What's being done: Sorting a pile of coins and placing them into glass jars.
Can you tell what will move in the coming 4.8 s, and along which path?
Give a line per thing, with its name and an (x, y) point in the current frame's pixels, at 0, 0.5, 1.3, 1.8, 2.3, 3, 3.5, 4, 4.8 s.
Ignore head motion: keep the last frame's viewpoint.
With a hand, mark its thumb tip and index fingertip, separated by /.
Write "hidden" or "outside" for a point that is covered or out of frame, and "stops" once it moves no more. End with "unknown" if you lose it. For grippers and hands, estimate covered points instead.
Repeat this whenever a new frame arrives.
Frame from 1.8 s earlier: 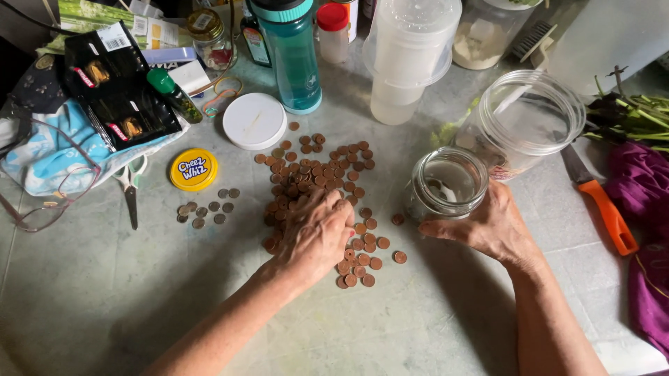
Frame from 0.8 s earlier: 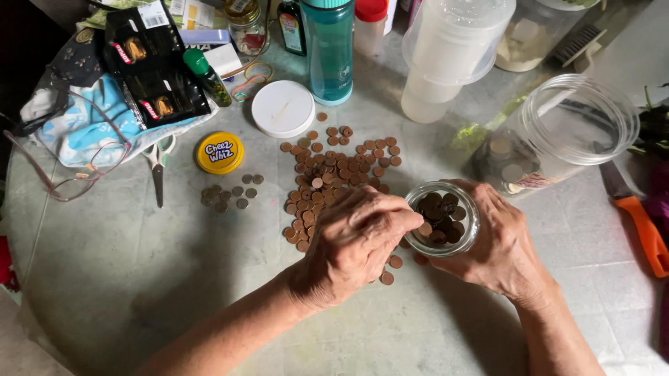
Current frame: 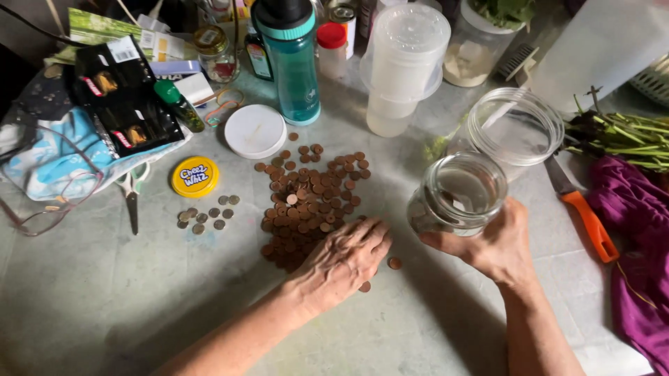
small glass jar: (458, 197) (424, 198) (417, 208) (403, 218) (419, 201) (425, 201) (413, 206) (397, 220) (421, 203)
single coin: hidden hidden hidden hidden hidden hidden (344, 208) (376, 218) hidden
left hand: (369, 265)/(386, 234) (341, 234)/(355, 226) (356, 212)/(353, 208) (351, 211)/(350, 202) (360, 221)/(359, 215) (359, 226)/(354, 229) (335, 204)/(332, 201) (362, 219)/(365, 215) (342, 232)/(346, 234)
right hand: (430, 239)/(451, 177) (404, 238)/(424, 175) (402, 242)/(422, 184) (396, 251)/(417, 187) (402, 241)/(418, 180) (408, 243)/(422, 183) (402, 248)/(421, 184) (391, 255)/(409, 186) (402, 246)/(418, 182)

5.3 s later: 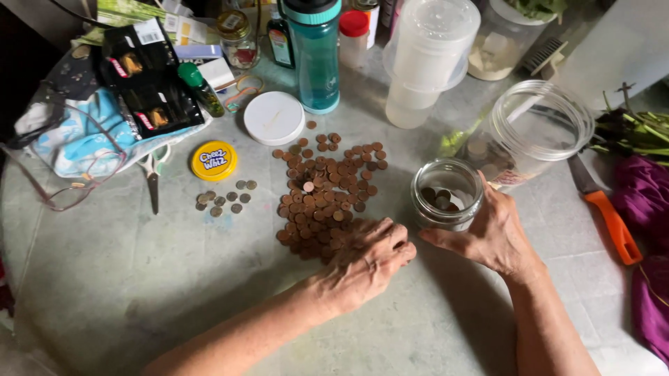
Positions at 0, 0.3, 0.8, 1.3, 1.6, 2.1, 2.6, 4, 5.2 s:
small glass jar: (445, 196) (446, 197) (427, 209) (426, 211) (446, 196) (447, 196) (450, 197) (441, 199) (440, 203)
single coin: (403, 241) (398, 229) (387, 203) (402, 214) hidden hidden hidden hidden hidden
left hand: (403, 254)/(404, 253) (397, 260)/(395, 263) (377, 201)/(377, 195) (394, 217)/(393, 209) (377, 200)/(379, 193) (397, 246)/(390, 240) (377, 213)/(379, 206) (381, 228)/(375, 234) (350, 186)/(351, 179)

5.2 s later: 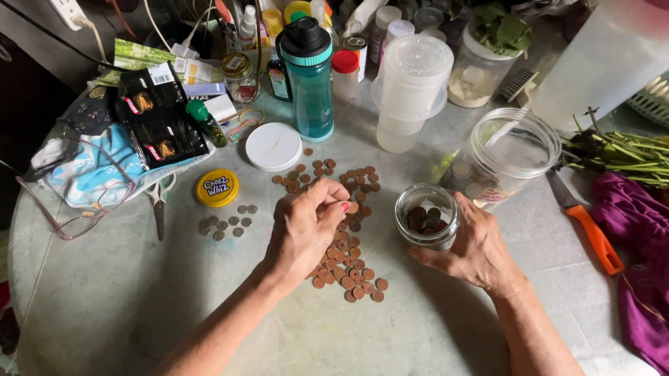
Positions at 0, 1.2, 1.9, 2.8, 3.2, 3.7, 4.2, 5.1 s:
small glass jar: (426, 217) (423, 215) (429, 214) (408, 183) (415, 185) (412, 199) (405, 199) (434, 187)
single coin: hidden hidden hidden (325, 171) (323, 145) (355, 167) hidden hidden
left hand: (343, 204)/(344, 198) (342, 226)/(345, 230) (345, 235)/(343, 241) (318, 173)/(317, 163) (318, 146)/(314, 134) (346, 164)/(344, 159) (383, 184)/(383, 177) (365, 196)/(382, 174)
right hand: (415, 253)/(432, 200) (407, 247)/(429, 192) (411, 248)/(431, 191) (397, 225)/(423, 156) (396, 222)/(417, 162) (388, 229)/(417, 183) (388, 226)/(411, 176) (407, 218)/(437, 171)

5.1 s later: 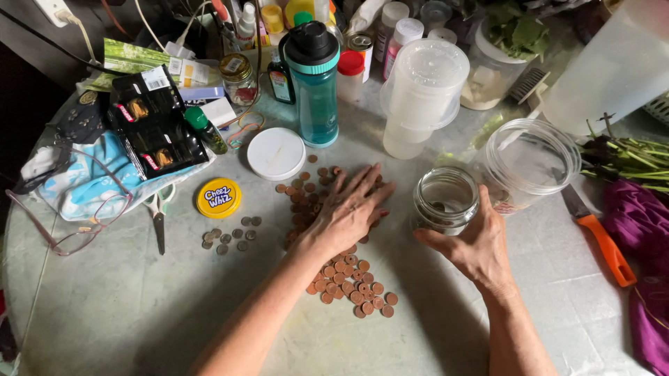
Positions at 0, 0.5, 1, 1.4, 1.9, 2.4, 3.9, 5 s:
small glass jar: (445, 202) (444, 201) (443, 203) (440, 205) (423, 211) (431, 208) (435, 210) (494, 235)
pile of copper coins: (340, 245) (336, 260) stops
left hand: (372, 206)/(389, 183) (335, 216)/(341, 228) (328, 209)/(338, 212) (340, 209)/(342, 209) (359, 189)/(363, 183) (394, 191)/(394, 181) (409, 203)/(409, 197) (378, 183)/(377, 180)
right hand: (419, 234)/(448, 184) (420, 234)/(449, 180) (419, 239)/(445, 179) (417, 239)/(443, 184) (409, 241)/(437, 188) (412, 238)/(441, 185) (415, 245)/(437, 189) (538, 277)/(500, 208)

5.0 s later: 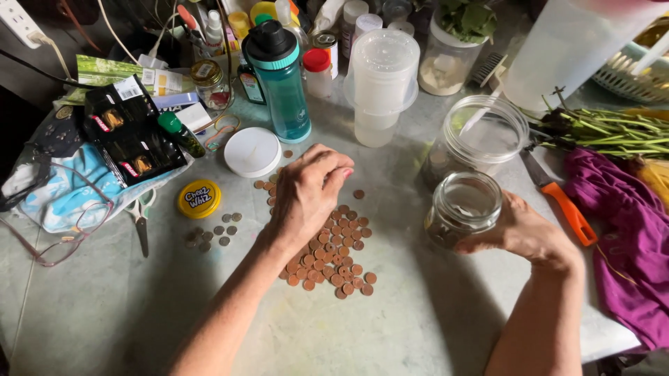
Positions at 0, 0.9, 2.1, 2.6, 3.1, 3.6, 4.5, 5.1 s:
small glass jar: (462, 211) (456, 187) (441, 185) (430, 211) (411, 205) (407, 207) (421, 197) (406, 202)
left hand: (348, 169)/(346, 165) (309, 165)/(308, 164) (343, 201)/(356, 196) (349, 204)/(351, 199) (389, 201)/(388, 194) (369, 187)/(371, 181) (330, 195)/(331, 192) (386, 189)/(384, 186)
right hand: (501, 243)/(468, 187) (442, 221)/(451, 165) (424, 223)/(434, 164) (425, 255)/(420, 190) (401, 250)/(396, 189) (402, 248)/(399, 186) (412, 238)/(415, 176) (396, 244)/(395, 184)

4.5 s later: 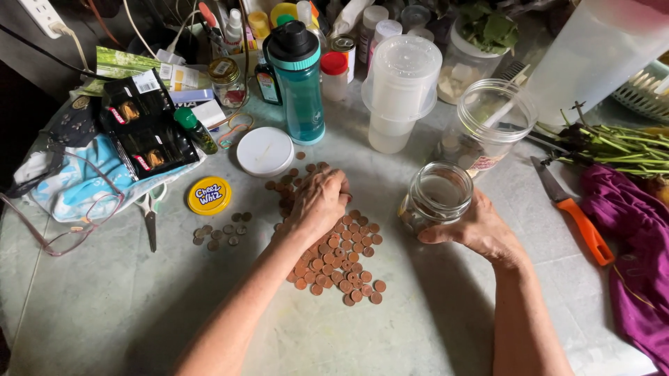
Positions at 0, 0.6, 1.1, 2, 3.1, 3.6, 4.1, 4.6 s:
small glass jar: (435, 198) (420, 203) (413, 199) (430, 195) (446, 193) (448, 196) (454, 194) (448, 205)
pile of copper coins: (332, 249) (332, 249) (332, 249) (317, 221) (320, 208) (329, 201) stops
left hand: (340, 194)/(341, 190) (405, 189)/(403, 185) (382, 191)/(383, 182) (383, 249)/(364, 200) (398, 226)/(379, 175) (340, 180)/(343, 180) (340, 202)/(353, 206) (338, 197)/(354, 200)
right hand: (425, 240)/(429, 177) (408, 246)/(409, 184) (404, 240)/(407, 183) (416, 234)/(425, 173) (436, 236)/(440, 172) (440, 237)/(443, 174) (443, 233)/(452, 172) (438, 247)/(441, 182)

